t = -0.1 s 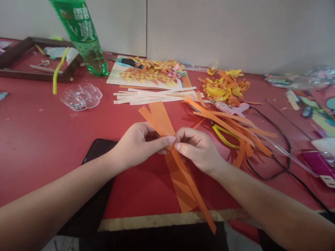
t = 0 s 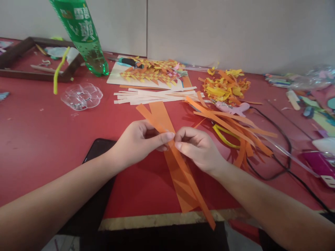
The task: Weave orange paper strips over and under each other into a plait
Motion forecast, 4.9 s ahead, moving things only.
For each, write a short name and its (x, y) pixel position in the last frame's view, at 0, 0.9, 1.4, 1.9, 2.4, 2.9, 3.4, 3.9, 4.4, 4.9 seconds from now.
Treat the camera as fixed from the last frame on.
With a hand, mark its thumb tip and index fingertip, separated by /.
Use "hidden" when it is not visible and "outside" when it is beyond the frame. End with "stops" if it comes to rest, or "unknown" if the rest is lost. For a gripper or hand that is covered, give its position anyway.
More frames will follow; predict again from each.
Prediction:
long narrow orange paper strip: (179, 160) (169, 128) (157, 119) (122, 101) (183, 174) (189, 154) (197, 182) (200, 189) (198, 193) (200, 191)
left hand: (177, 140)/(172, 139) (178, 143)/(170, 142) (162, 117)/(152, 121) (128, 98)/(120, 105) (182, 148)/(172, 150) (172, 128)/(162, 125) (173, 133)/(170, 135) (176, 147)/(173, 144) (177, 150)/(173, 149) (176, 146)/(173, 146)
right hand: (176, 144)/(179, 146) (177, 144)/(181, 146) (177, 144)/(181, 145) (190, 137)/(195, 140) (186, 128)/(178, 133) (185, 146)/(191, 148) (178, 141)/(181, 145) (178, 141)/(180, 143) (176, 145)/(180, 148) (177, 145)/(181, 147)

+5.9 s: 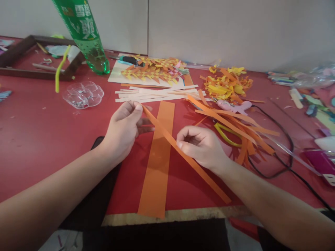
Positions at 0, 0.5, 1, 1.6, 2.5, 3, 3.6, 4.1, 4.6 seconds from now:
long narrow orange paper strip: (182, 151) (185, 147) (178, 147) (161, 126) (141, 110) (176, 147) (207, 159) (201, 158) (200, 160)
left hand: (147, 103)/(143, 110) (177, 132)/(162, 116) (178, 144)/(174, 140) (155, 104)/(152, 117) (144, 98)/(142, 109) (187, 154)/(171, 156) (173, 127)/(168, 108) (174, 129)/(170, 108) (168, 123)/(165, 109)
right hand: (178, 145)/(180, 146) (181, 137)/(185, 140) (177, 143)/(181, 145) (178, 142)/(180, 143) (180, 139)/(183, 141) (189, 122)/(182, 132) (191, 143)/(209, 160) (187, 149)/(204, 162) (185, 150)/(200, 163)

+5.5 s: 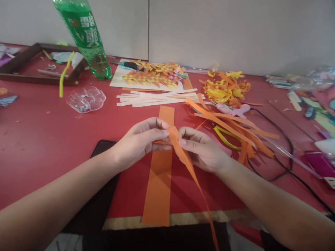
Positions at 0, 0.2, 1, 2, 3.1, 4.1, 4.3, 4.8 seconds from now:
long narrow orange paper strip: (195, 178) (193, 184) (187, 192) (192, 191) (187, 189) (180, 185) (179, 185) (179, 182)
left hand: (170, 131)/(168, 130) (175, 136)/(170, 140) (177, 146)/(173, 151) (181, 142)/(176, 145) (182, 142)/(171, 147) (178, 140)/(169, 148) (177, 140)/(168, 147) (181, 141)/(172, 149)
right hand: (177, 141)/(179, 142) (177, 137)/(177, 139) (177, 145)/(181, 149) (178, 140)/(181, 144) (179, 139)/(186, 147) (180, 141)/(186, 147) (180, 141)/(187, 148) (183, 135)/(189, 142)

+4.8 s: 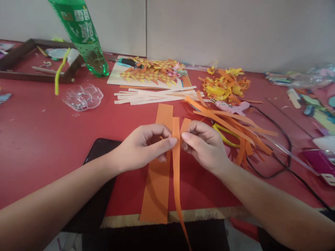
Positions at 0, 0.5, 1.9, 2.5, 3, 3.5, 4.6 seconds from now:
long narrow orange paper strip: (177, 180) (172, 176) (169, 164) (175, 165) (179, 162) (174, 156) (176, 153)
left hand: (179, 139)/(170, 147) (175, 134)/(167, 142) (176, 131)/(169, 143) (174, 134)/(167, 145) (174, 133)/(168, 144) (176, 137)/(168, 148) (176, 138)/(168, 150)
right hand: (181, 133)/(187, 140) (179, 138)/(183, 146) (181, 134)/(185, 141) (179, 137)/(183, 145) (181, 133)/(184, 141) (179, 141)/(180, 147) (178, 139)/(180, 147)

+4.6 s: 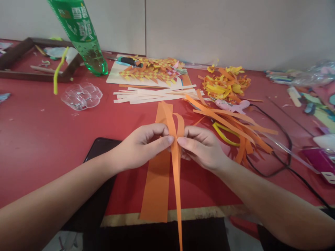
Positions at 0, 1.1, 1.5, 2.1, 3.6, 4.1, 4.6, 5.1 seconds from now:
long narrow orange paper strip: (176, 152) (176, 145) (178, 146) (177, 140) (173, 134) (173, 131) (170, 128) (169, 129)
left hand: (175, 137)/(168, 149) (175, 135)/(170, 145) (183, 145)/(173, 151) (177, 136)/(172, 148) (177, 135)/(174, 147) (178, 140)/(172, 149) (177, 137)/(174, 149) (178, 140)/(176, 150)
right hand: (177, 138)/(179, 146) (181, 131)/(187, 142) (182, 132)/(183, 146) (180, 131)/(186, 144) (181, 134)/(188, 145) (178, 141)/(182, 149) (180, 135)/(186, 144) (177, 139)/(186, 149)

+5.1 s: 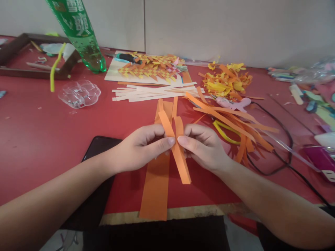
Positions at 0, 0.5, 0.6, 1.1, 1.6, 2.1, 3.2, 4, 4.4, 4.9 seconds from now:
long narrow orange paper strip: (169, 128) (167, 123) (168, 122) (164, 121) (167, 121) (163, 123) (164, 121) (165, 131) (167, 146) (248, 113)
left hand: (178, 139)/(176, 149) (181, 142)/(175, 152) (179, 140)/(173, 150) (178, 135)/(173, 151) (176, 143)/(176, 152) (180, 144)/(179, 155) (177, 151)/(173, 156) (178, 171)/(158, 188) (176, 182)/(150, 195) (183, 173)/(179, 183)
right hand: (177, 137)/(186, 147) (181, 131)/(184, 142) (181, 133)/(184, 145) (181, 132)/(186, 143) (180, 140)/(185, 150) (180, 133)/(184, 144) (173, 143)/(183, 151) (194, 117)/(174, 124) (164, 145)/(163, 126) (247, 68)/(240, 57)

